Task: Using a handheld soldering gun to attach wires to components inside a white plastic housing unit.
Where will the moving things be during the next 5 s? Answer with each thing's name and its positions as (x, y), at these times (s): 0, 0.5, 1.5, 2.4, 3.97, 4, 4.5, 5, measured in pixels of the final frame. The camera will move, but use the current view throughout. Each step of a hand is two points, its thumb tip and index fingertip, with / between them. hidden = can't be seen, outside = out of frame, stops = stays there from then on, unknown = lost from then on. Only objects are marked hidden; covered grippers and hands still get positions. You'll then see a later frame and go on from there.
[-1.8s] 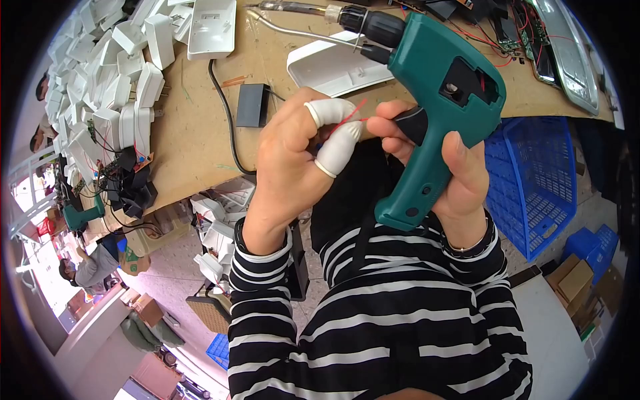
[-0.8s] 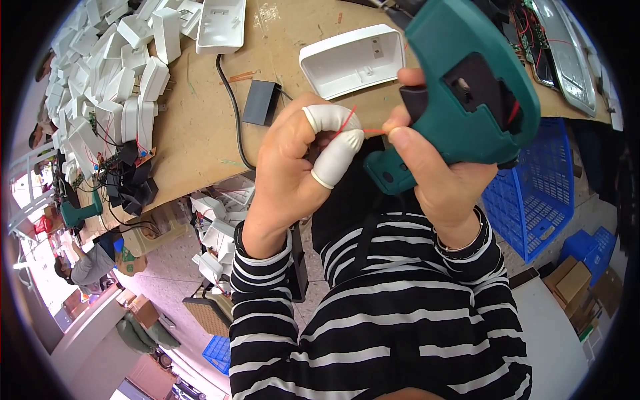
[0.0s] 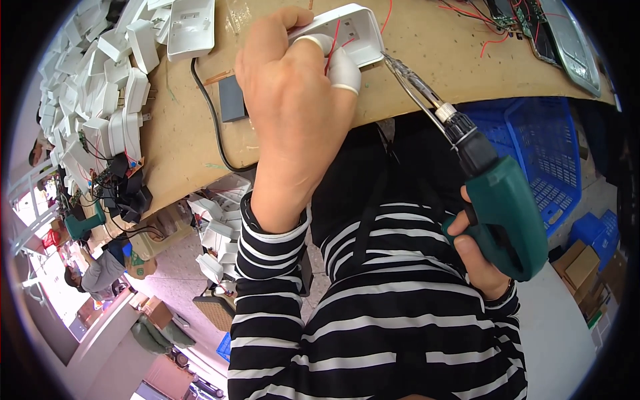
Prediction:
green soldering gun: (503, 205) (489, 187) (486, 162) (489, 154) hidden hidden (503, 166) (527, 186)
right hand: (458, 241)/(470, 194) (449, 223)/(455, 178) (447, 204)/(462, 150) (450, 200)/(458, 165) unknown

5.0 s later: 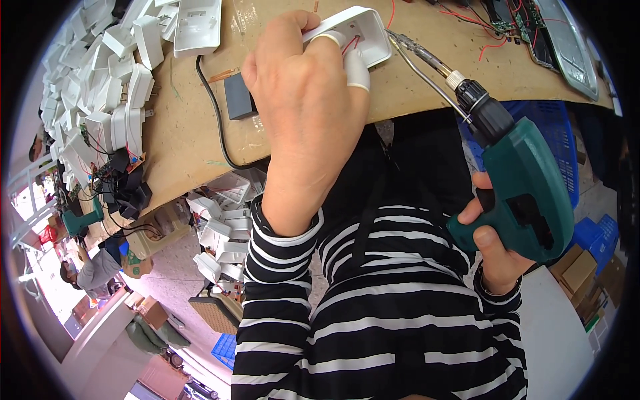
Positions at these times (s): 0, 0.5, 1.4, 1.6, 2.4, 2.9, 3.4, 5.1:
green soldering gun: (525, 185) (531, 183) (538, 182) (537, 182) (539, 185) (521, 192) (516, 182) (506, 145)
left hand: (344, 56)/(332, 46) (358, 64)/(333, 52) (326, 76)/(327, 73) (340, 70)/(331, 62) (335, 79)/(333, 64) (322, 53)/(316, 44) (339, 41)/(337, 31) (349, 43)/(347, 38)
right hand: (477, 232)/(504, 163) (487, 224)/(516, 157) (490, 222)/(527, 162) (494, 217)/(528, 155) (496, 222)/(527, 159) (474, 240)/(504, 168) (471, 231)/(499, 160) (468, 190)/(486, 128)

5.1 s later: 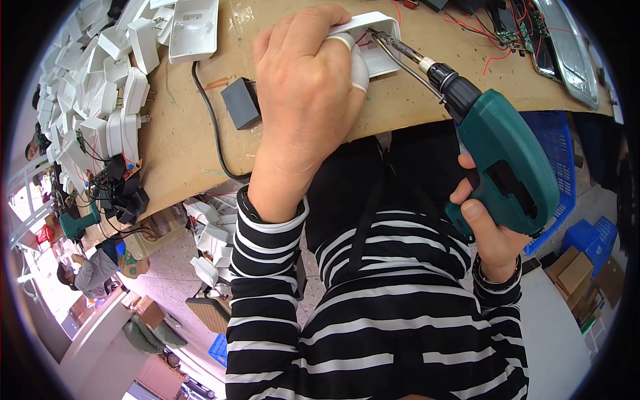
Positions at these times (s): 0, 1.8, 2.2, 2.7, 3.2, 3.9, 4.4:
green soldering gun: (505, 160) (505, 164) (499, 160) (501, 162) (518, 186) (542, 186) (550, 172)
white plastic housing: (360, 44) (363, 45) (362, 44) (362, 45) (359, 41) (368, 46) (73, 147)
black battery with wired circuit board: (241, 103) (244, 103) (244, 102) (244, 103) (243, 101) (259, 99) (160, 152)
left hand: (350, 52)/(348, 48) (352, 51)/(350, 47) (349, 52)/(348, 47) (376, 40)/(374, 28) (350, 41)/(349, 30) (359, 66)/(327, 17) (73, 158)/(80, 136)
right hand: (465, 204)/(486, 142) (462, 207)/(483, 148) (460, 203)/(480, 145) (461, 206)/(481, 146) (468, 232)/(493, 162) (512, 212)/(530, 161) (519, 201)/(538, 147)

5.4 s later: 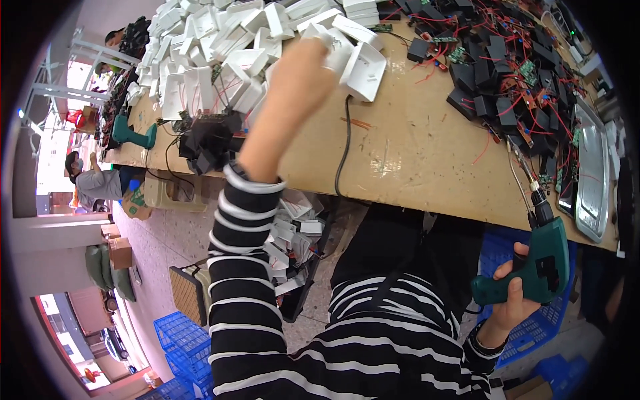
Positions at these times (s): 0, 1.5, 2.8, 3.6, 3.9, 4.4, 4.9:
green soldering gun: (543, 260) (550, 259) (549, 257) (530, 222) (514, 199) (503, 182) (506, 183)
black battery with wired circuit board: hidden (399, 82) (319, 157) (337, 159) (349, 163) (347, 162) (357, 176)
left hand: (320, 54)/(313, 43) (369, 61)/(386, 55) (377, 116)/(388, 103) (410, 170)/(419, 158) (423, 181)/(432, 170) (419, 193)/(435, 186) (429, 169)/(436, 159)
right hand: (519, 277)/(540, 243) (527, 274)/(546, 243) (524, 274)/(548, 239) (512, 251)/(515, 204) (501, 218)/(499, 179) (498, 194)/(488, 162) (504, 195)/(493, 162)

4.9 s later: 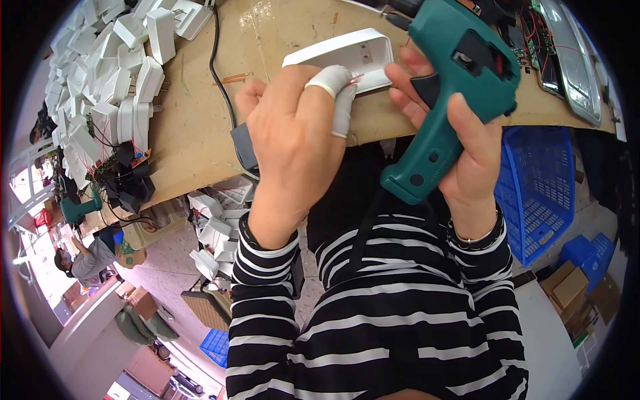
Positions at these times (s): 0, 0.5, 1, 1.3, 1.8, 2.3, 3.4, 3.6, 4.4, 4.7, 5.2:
green soldering gun: (462, 70) (538, 171) (499, 209) (494, 202) (492, 183) (490, 177) (493, 176) (495, 177) (491, 173) (491, 176) (506, 189)
white plastic housing: (340, 63) (349, 61) (353, 57) (355, 58) (358, 56) stops
black battery with wired circuit board: (243, 146) (245, 145) (249, 142) (250, 143) (255, 144) stops
left hand: (339, 89)/(340, 73) (340, 91)/(345, 78) (342, 72)/(333, 68) (353, 69)/(340, 61) (356, 69)/(346, 59) stops
right hand: (464, 88)/(432, 46) (509, 221)/(508, 140) (458, 258)/(484, 185) (448, 251)/(475, 182) (449, 228)/(477, 162) (451, 221)/(476, 159) (453, 222)/(478, 159) (454, 224)/(482, 159) (449, 219)/(469, 175) (450, 221)/(472, 171) (464, 233)/(492, 165)

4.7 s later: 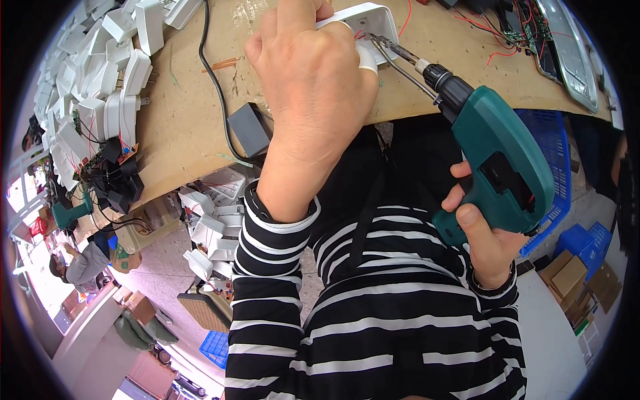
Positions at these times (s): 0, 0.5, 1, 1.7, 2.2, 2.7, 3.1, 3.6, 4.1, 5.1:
green soldering gun: (500, 157) (516, 171) (518, 184) (540, 184) (542, 181) (541, 179) (539, 179) (528, 185) (511, 177) (497, 146)
white plastic housing: (357, 34) (359, 35) (347, 39) (349, 38) (342, 37) (342, 37) (342, 37) (342, 37) (354, 33) (358, 30)
left hand: (356, 41)/(351, 33) (360, 40)/(353, 33) (338, 53)/(333, 51) (343, 73)/(349, 49) (326, 96)/(350, 52) (330, 82)/(344, 41) (332, 82)/(346, 45) (343, 63)/(339, 52) (344, 40)/(339, 42) (345, 40)/(341, 45)
right hand: (460, 206)/(479, 153) (476, 218)/(499, 147) (480, 231)/(504, 152) (508, 223)/(528, 153) (509, 221)/(530, 153) (510, 218)/(531, 151) (506, 221)/(526, 152) (494, 228)/(512, 155) (465, 229)/(488, 155) (460, 192)/(477, 130)

